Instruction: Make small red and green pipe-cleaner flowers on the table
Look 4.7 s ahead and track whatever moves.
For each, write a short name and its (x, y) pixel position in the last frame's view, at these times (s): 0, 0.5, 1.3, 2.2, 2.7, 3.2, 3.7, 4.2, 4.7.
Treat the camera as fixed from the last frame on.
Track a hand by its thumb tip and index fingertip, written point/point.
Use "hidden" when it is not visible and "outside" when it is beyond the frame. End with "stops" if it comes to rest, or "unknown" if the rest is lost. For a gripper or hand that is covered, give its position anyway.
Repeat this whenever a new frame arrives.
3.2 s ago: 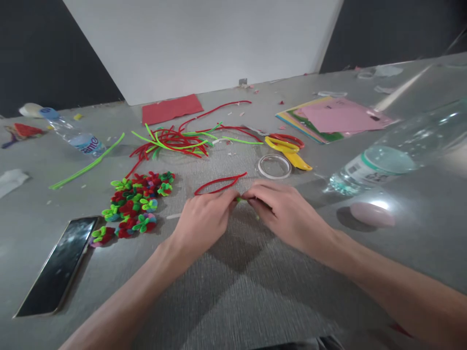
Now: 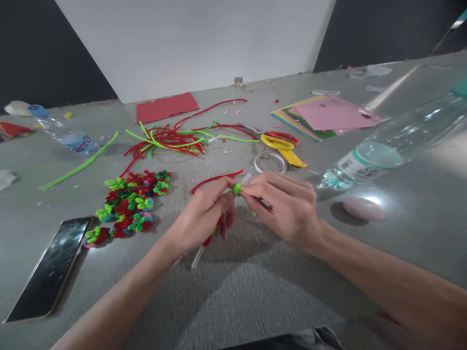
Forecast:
white stick wrapped in red and green pipe cleaners: (222, 216) (230, 222) (227, 205) (225, 206) (226, 209) (227, 199) (226, 200) (227, 178) (228, 176)
left hand: (236, 192)/(240, 200) (240, 202)/(244, 210) (226, 205)/(230, 207) (223, 205)/(224, 213) (227, 208)/(225, 221) (230, 203)/(233, 197) (227, 203)/(227, 204) (210, 184)/(209, 177) (205, 179)/(208, 178)
right hand: (249, 194)/(248, 201) (252, 198)/(252, 206) (242, 199)/(246, 208) (247, 203)/(246, 213) (245, 207)/(248, 217) (247, 197)/(245, 204) (244, 199)/(245, 205) (254, 177)/(258, 186) (256, 174)/(259, 182)

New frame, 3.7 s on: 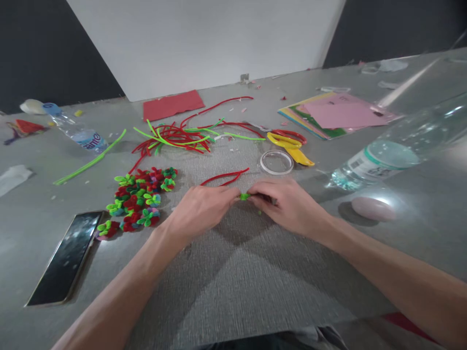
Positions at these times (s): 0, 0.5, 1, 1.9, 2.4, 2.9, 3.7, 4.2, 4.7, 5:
white stick wrapped in red and green pipe cleaners: (232, 197) (233, 176) (234, 174) (209, 175) (209, 189) (209, 186) (223, 160) (212, 181) (214, 175) (213, 177)
left hand: (233, 200)/(232, 201) (216, 181)/(215, 175) (211, 176)/(213, 175) (202, 158)/(212, 166) (181, 151)/(192, 165) (192, 154)/(206, 165) (246, 187)/(256, 188) (196, 153)/(208, 164) (221, 170)/(224, 167) (213, 164)/(221, 165)
right hand: (250, 197)/(251, 203) (260, 175)/(264, 184) (263, 172)/(265, 180) (232, 219)/(247, 227) (236, 219)/(249, 228) (236, 218)/(248, 227) (241, 200)/(250, 212) (238, 211)/(248, 220) stops

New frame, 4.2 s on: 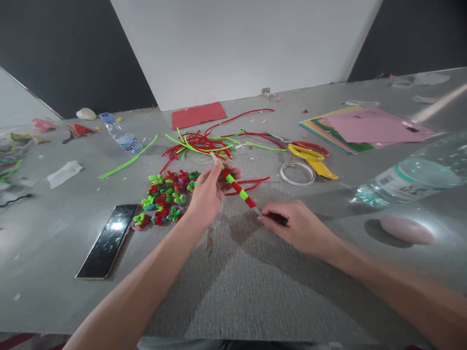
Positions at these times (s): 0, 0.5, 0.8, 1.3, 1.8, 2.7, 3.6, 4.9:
white stick wrapped in red and green pipe cleaners: (236, 187) (238, 181) (238, 183) (231, 184) (233, 186) (236, 179) (236, 178) (233, 176)
left hand: (225, 160)/(235, 171) (247, 177)/(249, 174) (239, 171)/(246, 172) (232, 165)/(237, 173) (220, 158)/(228, 167) (250, 176)/(256, 183) (240, 169)/(250, 180) (222, 154)/(232, 170)
right hand: (259, 217)/(268, 227) (261, 214)/(269, 224) (259, 216)/(268, 226) (258, 215)/(267, 225) (259, 215)/(268, 224) (259, 214)/(270, 222) (258, 216)/(271, 228) (250, 207)/(263, 221)

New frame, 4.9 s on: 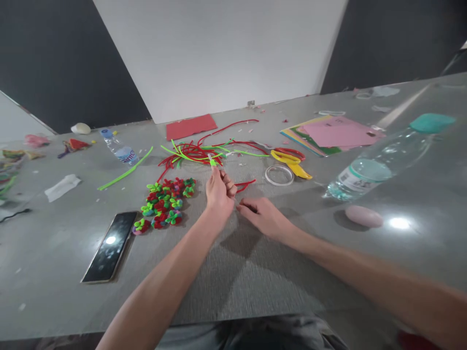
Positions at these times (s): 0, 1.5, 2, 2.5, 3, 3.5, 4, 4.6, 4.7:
white stick wrapped in red and green pipe cleaners: (223, 181) (219, 185) (219, 186) (218, 187) (222, 187) (223, 188) (222, 190) stops
left hand: (213, 162)/(222, 175) (203, 158)/(213, 172) (202, 159)/(210, 172) (201, 162)/(208, 172) (201, 161)/(213, 171) (208, 163)/(216, 172) (207, 165)/(214, 173) stops
right hand: (239, 207)/(250, 218) (238, 211)/(253, 220) (238, 212)/(253, 221) (237, 213)/(253, 222) (242, 208)/(257, 217) (241, 211)/(257, 219) (239, 216)/(254, 225) stops

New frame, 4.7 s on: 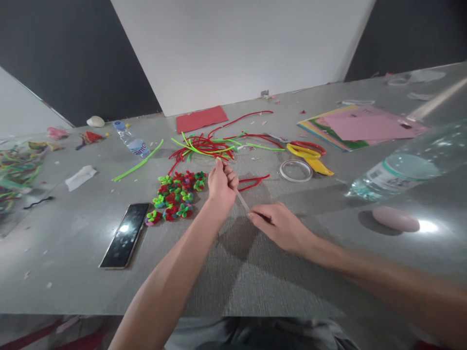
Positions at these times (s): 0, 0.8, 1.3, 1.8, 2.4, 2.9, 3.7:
white stick wrapped in red and green pipe cleaners: (231, 185) (234, 178) (244, 170) (249, 166) (261, 157) (245, 195) (248, 201)
left hand: (218, 155)/(224, 166) (220, 153)/(229, 159) (239, 156)/(249, 162) (263, 175)/(263, 180) (259, 166)/(255, 175) (229, 201)/(230, 200) (229, 203)/(231, 203)
right hand: (250, 215)/(266, 225) (252, 207)/(269, 219) (260, 202)/(269, 216) (266, 196)/(273, 215) (257, 199)/(257, 205) (267, 189)/(265, 188) (262, 203)/(259, 197)

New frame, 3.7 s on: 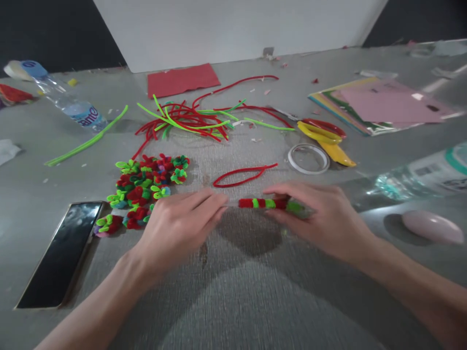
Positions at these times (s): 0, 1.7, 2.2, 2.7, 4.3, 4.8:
white stick wrapped in red and green pipe cleaners: (250, 203) (247, 221) stops
right hand: (269, 207)/(264, 197) (251, 229)/(263, 230) stops

